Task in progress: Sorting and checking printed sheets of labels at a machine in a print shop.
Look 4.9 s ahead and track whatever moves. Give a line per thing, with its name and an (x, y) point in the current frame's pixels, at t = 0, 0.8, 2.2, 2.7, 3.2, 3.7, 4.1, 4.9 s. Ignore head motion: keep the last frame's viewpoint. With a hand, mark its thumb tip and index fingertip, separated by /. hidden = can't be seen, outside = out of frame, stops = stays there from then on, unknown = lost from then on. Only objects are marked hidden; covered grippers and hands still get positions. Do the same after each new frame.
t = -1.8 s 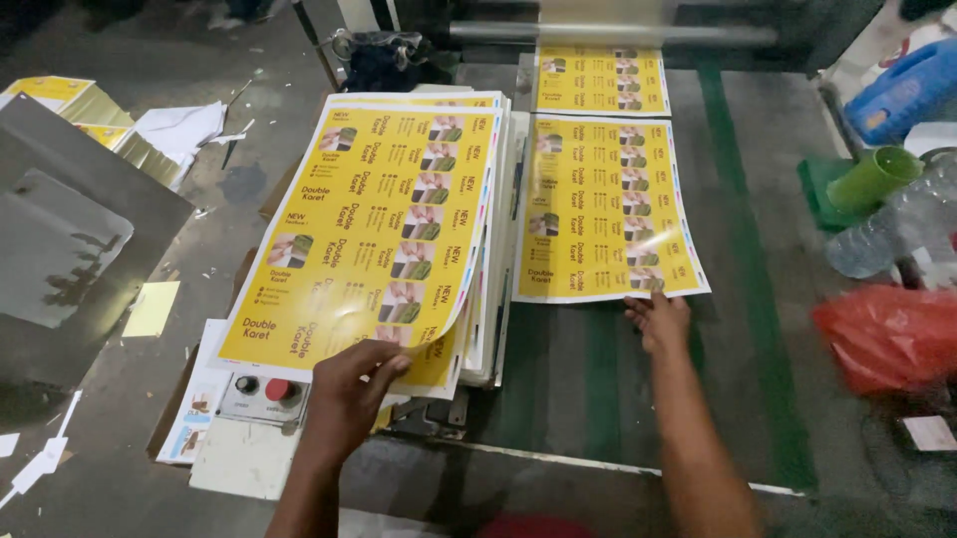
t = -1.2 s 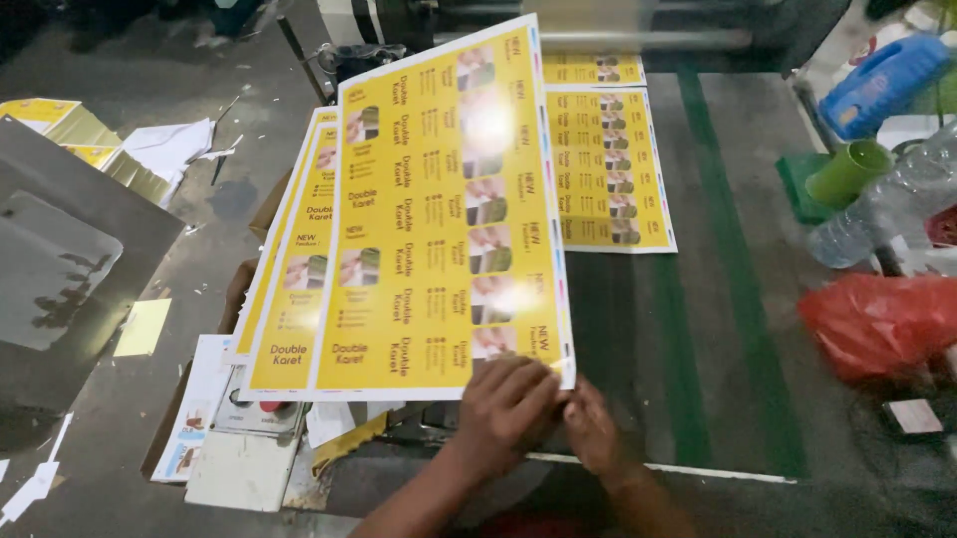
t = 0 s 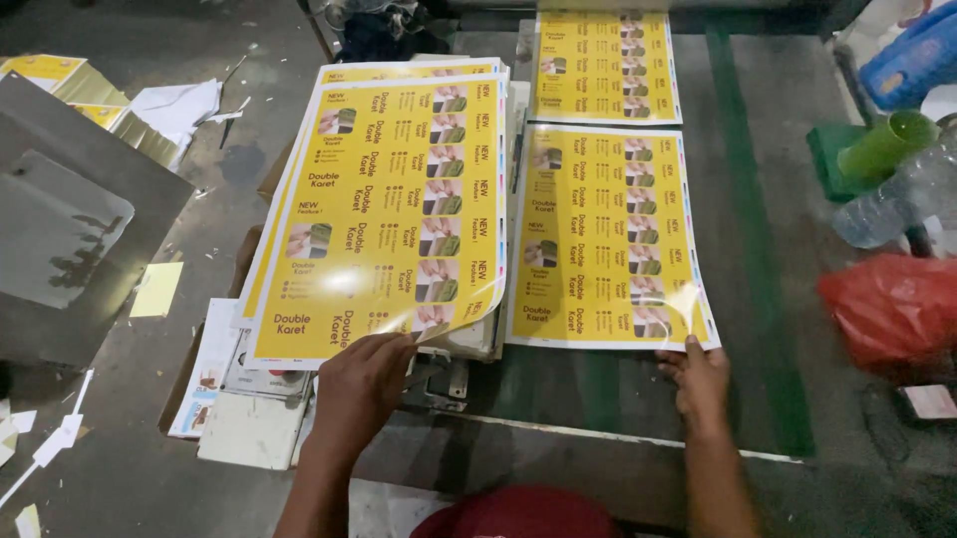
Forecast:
yellow printed label sheet: (610, 236) (616, 70) (616, 70) (616, 70) (616, 70) hidden hidden hidden
yellow printed label sheet: (389, 217) (531, 255) (615, 255) (620, 122) stops
yellow printed label sheet: hidden (339, 198) (392, 203) (471, 259) (600, 294) (632, 328) (614, 303) (658, 157)
yellow printed label sheet: hidden hidden hidden (310, 201) (310, 201) (391, 191) (395, 204) (469, 269)
left hand: (406, 354)/(409, 341) (588, 429)/(587, 396) (420, 341)/(423, 322) (587, 418)/(586, 387) (459, 360)/(443, 304) (420, 319)/(422, 310) (431, 336)/(431, 325) (567, 407)/(569, 384)
right hand: (692, 338)/(690, 336) (618, 383)/(610, 369) (671, 376)/(664, 369) (602, 410)/(594, 400) (724, 425)/(719, 415) (737, 466)/(731, 459) (699, 442)/(694, 442) (595, 430)/(582, 392)

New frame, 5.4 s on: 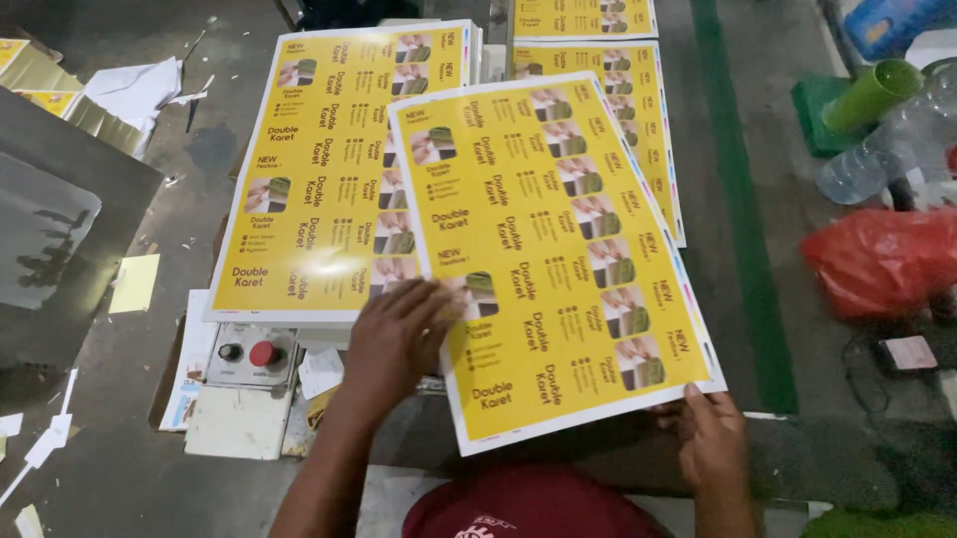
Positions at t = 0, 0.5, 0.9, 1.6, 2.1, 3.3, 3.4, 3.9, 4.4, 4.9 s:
yellow printed label sheet: (553, 262) (620, 306) (614, 291) (589, 212) (583, 74) stops
yellow printed label sheet: (336, 164) (351, 163) (353, 169) (342, 165) (416, 216) (607, 284) (601, 274) (563, 39) stops
yellow printed label sheet: hidden hidden hidden hidden (264, 181) (348, 171) (350, 170) (342, 177) (344, 178) (502, 230)
left hand: (451, 321)/(451, 298) (419, 313)/(417, 300) (396, 279)/(383, 277) (390, 280)/(393, 279) (546, 360)/(544, 342) (400, 298)/(401, 292) (401, 301)/(398, 295) (395, 305)/(394, 297) (425, 299)/(423, 298) (553, 390)/(546, 356)
right hand: (693, 391)/(687, 377) (736, 439)/(729, 430) (710, 434)/(705, 425) (676, 326)/(678, 318) (576, 395)/(569, 356) (710, 416)/(706, 409) (698, 402)/(696, 399) (688, 359)/(693, 343) (613, 367)/(611, 338) (638, 363)/(631, 349)

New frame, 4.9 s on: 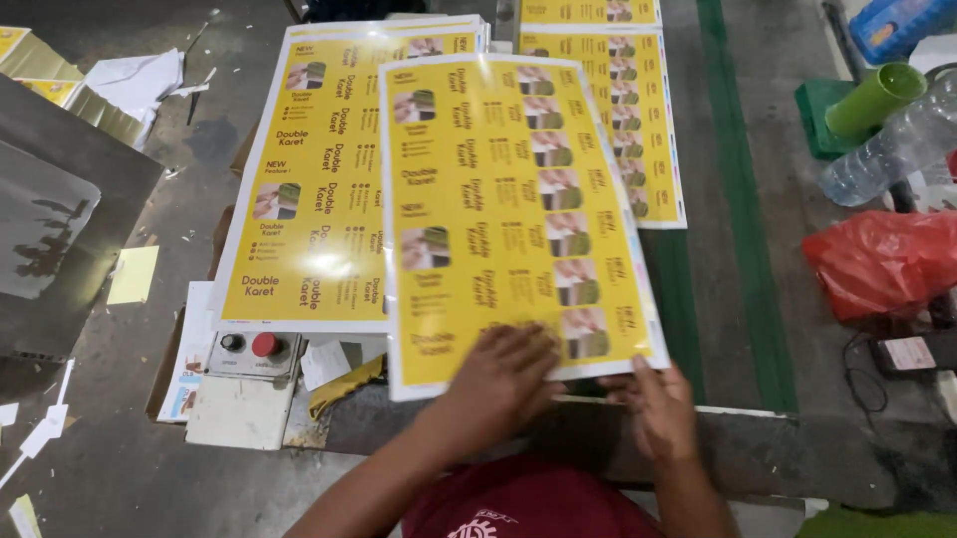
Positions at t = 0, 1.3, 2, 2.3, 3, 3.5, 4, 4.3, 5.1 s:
yellow printed label sheet: (516, 224) (607, 80) (607, 80) (607, 80) (607, 80) (607, 80) (607, 80) (607, 80) hidden
yellow printed label sheet: (317, 179) (355, 171) (503, 228) (566, 271) (637, 292) (603, 246) (594, 72) stops
yellow printed label sheet: hidden hidden (324, 167) (324, 167) (373, 156) (377, 190) (406, 227) (464, 249) (626, 298)
yellow printed label sheet: hidden hidden hidden hidden hidden hidden (267, 188) (267, 188) (370, 161)
left hand: (559, 387)/(552, 353) (388, 295)/(385, 280) (539, 369)/(528, 333) (446, 313)/(419, 264) (392, 265)/(386, 258) (425, 295)/(419, 294) (519, 356)/(517, 345) (587, 407)/(584, 374) (420, 303)/(418, 297)
right hand: (640, 363)/(633, 349) (692, 378)/(706, 365) (628, 365)/(621, 348) (701, 389)/(697, 378) (720, 428)/(716, 422) (671, 368)/(668, 362) (616, 382)/(612, 352) (622, 367)/(609, 360) (741, 430)/(733, 429)

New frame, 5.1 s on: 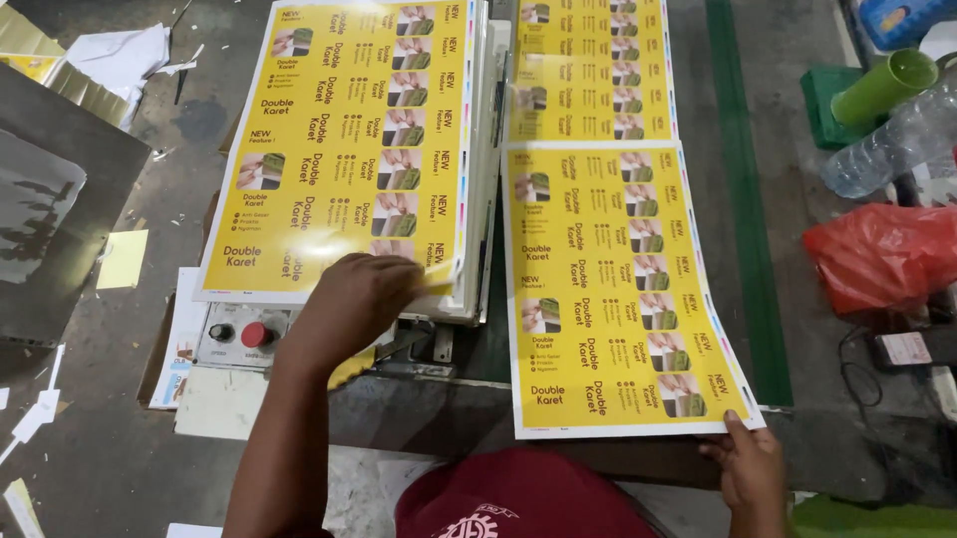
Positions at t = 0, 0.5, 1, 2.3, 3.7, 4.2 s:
yellow printed label sheet: (621, 287) (596, 259) (609, 36) stops
yellow printed label sheet: (344, 149) (356, 148) (349, 170) (622, 284) (613, 47) (613, 47)
yellow printed label sheet: hidden hidden (231, 208) (345, 144) (418, 252) (505, 292)
left hand: (411, 294)/(408, 288) (411, 286)/(406, 279) (445, 322)/(449, 314) (404, 273)/(407, 273) (531, 380)/(531, 366) (563, 447)/(565, 416)
right hand: (735, 415)/(727, 414) (690, 398)/(686, 395) (667, 381)/(666, 363) (733, 413)/(725, 410) (597, 391)/(594, 359) (627, 405)/(613, 388)

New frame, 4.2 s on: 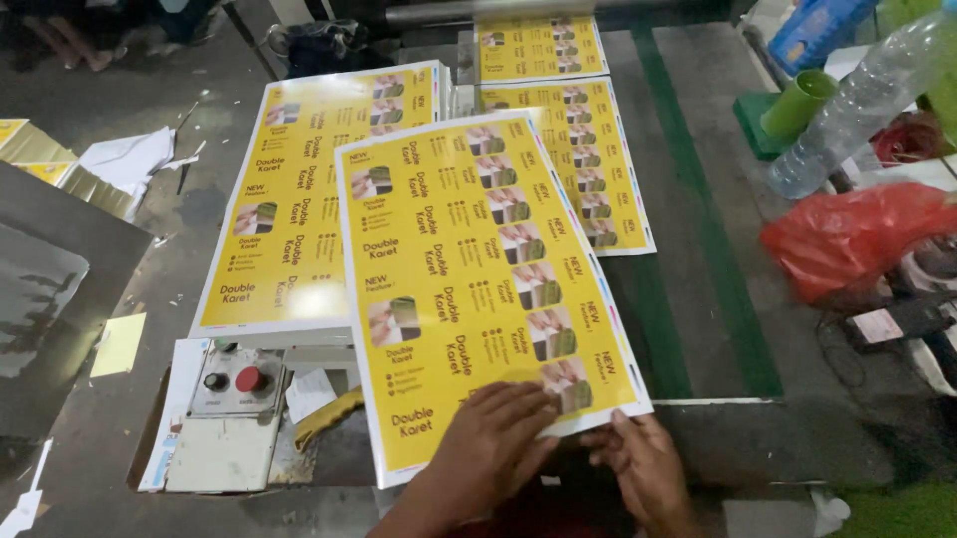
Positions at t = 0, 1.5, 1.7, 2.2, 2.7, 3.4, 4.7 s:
yellow printed label sheet: (486, 291) (566, 246) stops
yellow printed label sheet: (295, 202) (319, 205) (324, 241) (453, 308) (587, 320) (602, 292) (581, 123)
yellow printed label sheet: hidden hidden (229, 236) (229, 236) (229, 236) (362, 198) (570, 319)
left hand: (554, 440)/(554, 411) (382, 307)/(384, 297) (411, 317)/(415, 324) (557, 437)/(548, 394) (429, 337)/(376, 284) (366, 309)/(368, 299) (417, 322)/(408, 294)
right hand: (621, 418)/(607, 404) (667, 360)/(676, 345) (627, 391)/(628, 366) (596, 396)/(585, 374) (705, 447)/(695, 434) (661, 411)/(658, 398) (692, 433)/(683, 425)

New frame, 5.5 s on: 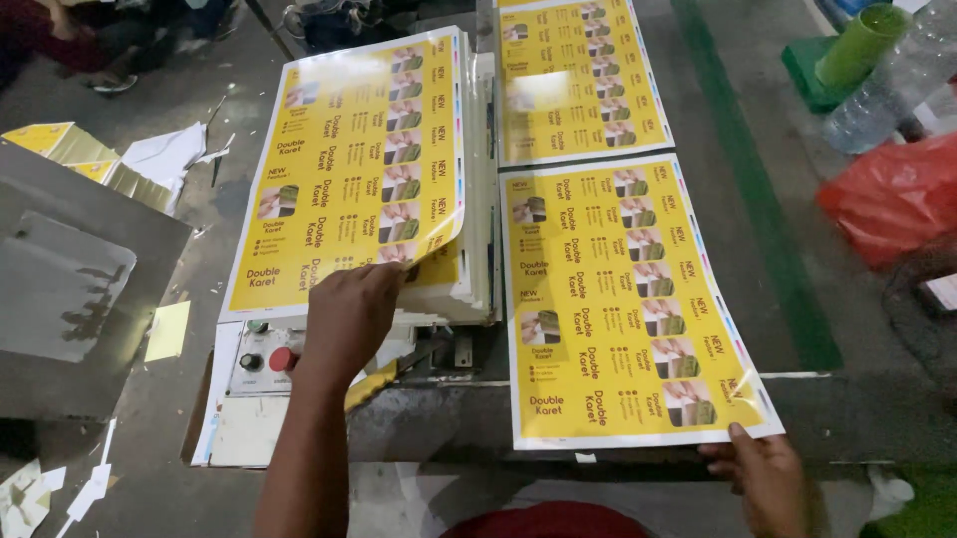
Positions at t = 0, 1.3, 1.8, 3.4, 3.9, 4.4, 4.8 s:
yellow printed label sheet: (628, 299) (535, 40) (535, 40) (535, 40) (535, 40) hidden hidden
yellow printed label sheet: (356, 172) (522, 251) (656, 307) (556, 105) stops
yellow printed label sheet: hidden (322, 203) (375, 189) (518, 245) (600, 297) (655, 332) (626, 295)
left hand: (393, 283)/(394, 279) (586, 415)/(578, 380) (415, 326)/(417, 297) (591, 427)/(583, 393) (249, 367)/(227, 364) (263, 358)/(256, 365) (259, 362)/(251, 364)
right hand: (741, 430)/(735, 428) (660, 382)/(657, 368) (794, 452)/(788, 444) (655, 373)/(653, 342) unknown

